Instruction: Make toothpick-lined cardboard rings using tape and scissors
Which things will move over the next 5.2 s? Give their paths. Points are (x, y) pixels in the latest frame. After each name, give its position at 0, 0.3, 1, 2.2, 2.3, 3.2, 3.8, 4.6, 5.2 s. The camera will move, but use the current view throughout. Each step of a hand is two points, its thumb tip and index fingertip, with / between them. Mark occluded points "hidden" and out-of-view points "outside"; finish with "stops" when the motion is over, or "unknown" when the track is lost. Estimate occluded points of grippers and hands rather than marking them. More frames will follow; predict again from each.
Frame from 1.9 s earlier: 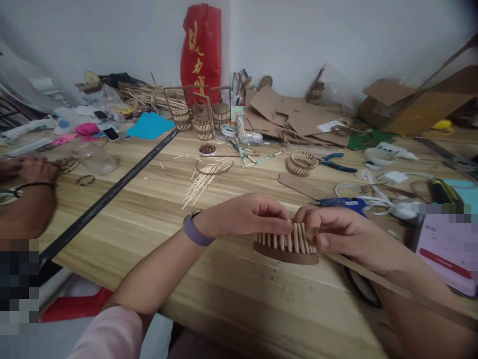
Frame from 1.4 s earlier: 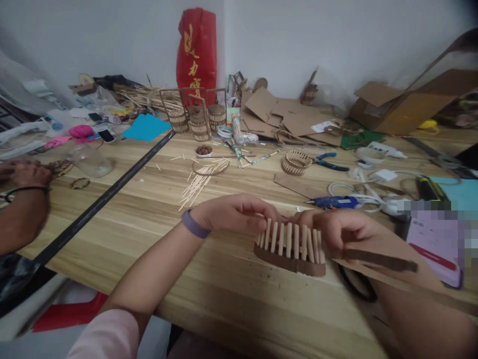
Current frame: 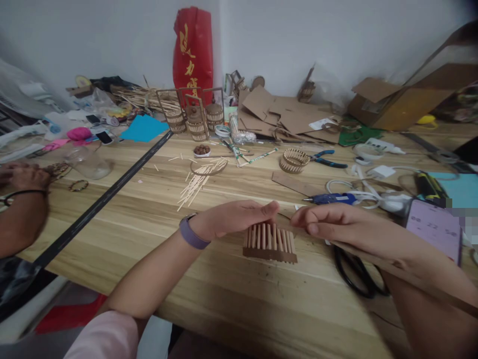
toothpick-lined cardboard ring: (270, 242) (269, 242) (271, 245) (274, 252) (274, 253) (276, 242) (273, 245) (278, 252) (276, 244)
long brown cardboard strip: (373, 261) (374, 262) (378, 266) (363, 274) (365, 274) (304, 240) (306, 244) (296, 247) (304, 247)
left hand: (287, 204)/(270, 232) (296, 222)/(253, 226) (293, 236)/(272, 243) unknown
right hand: (303, 228)/(319, 243) (301, 230)/(315, 244) (300, 232)/(314, 246) (291, 234)/(296, 242) (292, 234)/(287, 227) (298, 240)/(299, 227) (314, 239)/(300, 239) (297, 244)/(294, 258) (316, 241)/(303, 242)

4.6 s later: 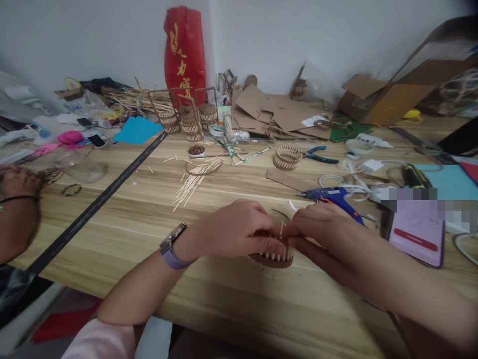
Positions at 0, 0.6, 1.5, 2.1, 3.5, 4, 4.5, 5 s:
toothpick-lined cardboard ring: (271, 246) (268, 239) (272, 243) (269, 226) (272, 225) (275, 235) (275, 234) (271, 222)
long brown cardboard strip: (288, 240) (294, 240) (285, 238) (295, 232) (299, 237) (292, 244) (287, 239) (300, 232)
left hand: (288, 253)/(278, 250) (279, 240)/(268, 243) (290, 257)/(278, 255) (284, 238)/(269, 244) (275, 235)/(271, 242) (278, 250)/(270, 255) (291, 253)/(281, 252) (279, 235)/(270, 240)
right hand: (288, 238)/(286, 252) (306, 234)/(294, 235) (288, 237)/(288, 251) (309, 231)/(304, 235) (311, 234)/(297, 231) (303, 233)/(294, 239) (289, 240)/(286, 247) (329, 239)/(331, 225)

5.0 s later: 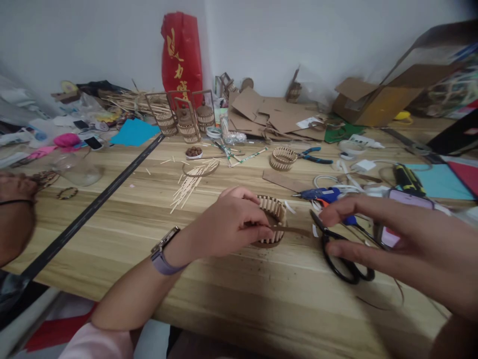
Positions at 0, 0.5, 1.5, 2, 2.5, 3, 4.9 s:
toothpick-lined cardboard ring: (265, 221) (271, 231) (270, 240) (275, 230) (271, 226) (258, 202) (258, 209)
long brown cardboard strip: (293, 230) (285, 236) (276, 246) (288, 225) (275, 225) hidden hidden
left hand: (273, 234)/(265, 239) (276, 247)/(267, 252) (279, 261)/(277, 255) (277, 248)/(270, 247) (276, 236)/(272, 237) (256, 215)/(256, 221) unknown
right hand: (319, 237)/(322, 223) (301, 227)/(286, 226) (284, 238)/(287, 256) (292, 229)/(288, 240) (281, 226)/(280, 235) (310, 185)/(304, 184) (315, 153)/(313, 159)

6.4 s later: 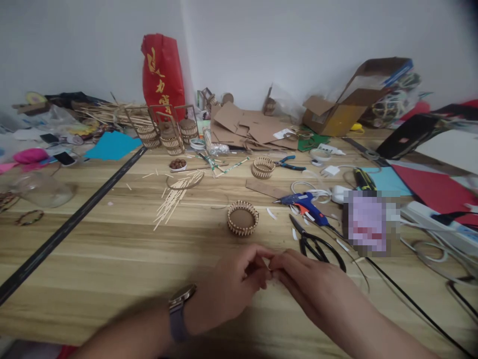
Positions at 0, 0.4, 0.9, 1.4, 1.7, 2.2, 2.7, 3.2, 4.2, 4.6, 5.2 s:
long brown cardboard strip: (269, 267) (285, 277) (289, 276) (301, 277) (299, 276) (300, 274) (297, 272) (278, 276) (278, 308) stops
black-handled scissors: (314, 245) (314, 245) (316, 234) (311, 230) (310, 235) (314, 233) stops
white tape roll: (302, 188) (302, 188) (302, 188) (302, 188) (302, 188) (302, 188) (291, 203) (276, 224) (261, 241) (265, 253) (267, 256)
left hand: (269, 273)/(277, 262) (252, 273)/(261, 278) (251, 273)/(253, 281) (256, 287)/(255, 283) (255, 292)/(256, 286) (255, 289)/(257, 281) (258, 291)/(258, 282) (257, 290)/(256, 286) (249, 243)/(245, 245) (254, 255)/(254, 246) (248, 254)/(251, 260)
right hand: (280, 273)/(270, 276) (308, 274)/(313, 289) (312, 266)/(310, 261) (305, 234)/(304, 239) (296, 230)/(298, 235) (297, 190)/(299, 186) unknown

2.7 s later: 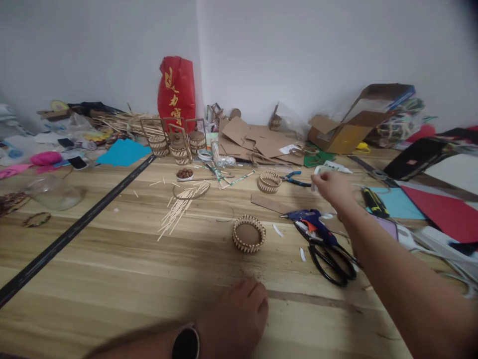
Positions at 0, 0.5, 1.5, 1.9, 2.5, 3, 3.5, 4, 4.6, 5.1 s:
long brown cardboard strip: (306, 298) (286, 302) (287, 342) stops
white tape roll: (298, 221) (283, 243) (267, 260) (271, 274) (274, 278) (269, 278) (269, 275) (275, 286) (272, 281) (274, 288)
left hand: (263, 317)/(263, 306) (263, 315)/(262, 312) (257, 263)/(251, 264) (263, 276)/(262, 266) (257, 275)/(258, 281) (266, 286)/(264, 267) (244, 253)/(245, 270) (265, 292)/(258, 296) (267, 291)/(264, 278) (265, 292)/(265, 288)

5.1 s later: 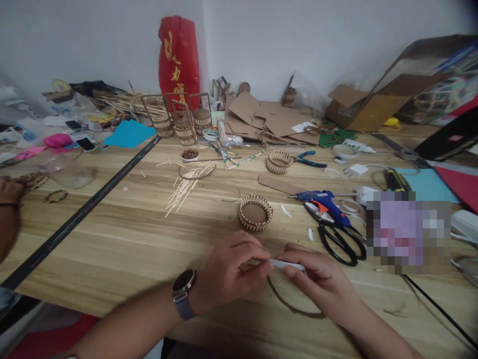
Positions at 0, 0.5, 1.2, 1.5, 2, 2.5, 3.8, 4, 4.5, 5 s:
long brown cardboard strip: (294, 309) (294, 309) (294, 309) (294, 309) (294, 309) (294, 309) (294, 309) (316, 323) (277, 247) (295, 272)
white tape roll: (279, 263) (281, 269) (280, 268) (282, 270) (282, 271) (285, 270) (330, 218) (381, 218) (361, 241) (323, 274)
left hand: (271, 266)/(271, 263) (268, 265)/(268, 275) (265, 274)/(269, 273) (268, 279)/(271, 276) (266, 282)/(268, 279) (274, 278)/(277, 273) (277, 277)/(288, 252) (279, 298)/(279, 293) (259, 284)/(255, 291) (245, 276)/(248, 278)
right hand: (282, 267)/(270, 268) (281, 270)/(270, 270) (280, 266)/(273, 275) (280, 267)/(275, 278) (279, 269)/(276, 280) (285, 265)/(279, 278) (337, 251)/(329, 249) (378, 248)/(373, 245) (367, 269)/(358, 265) unknown

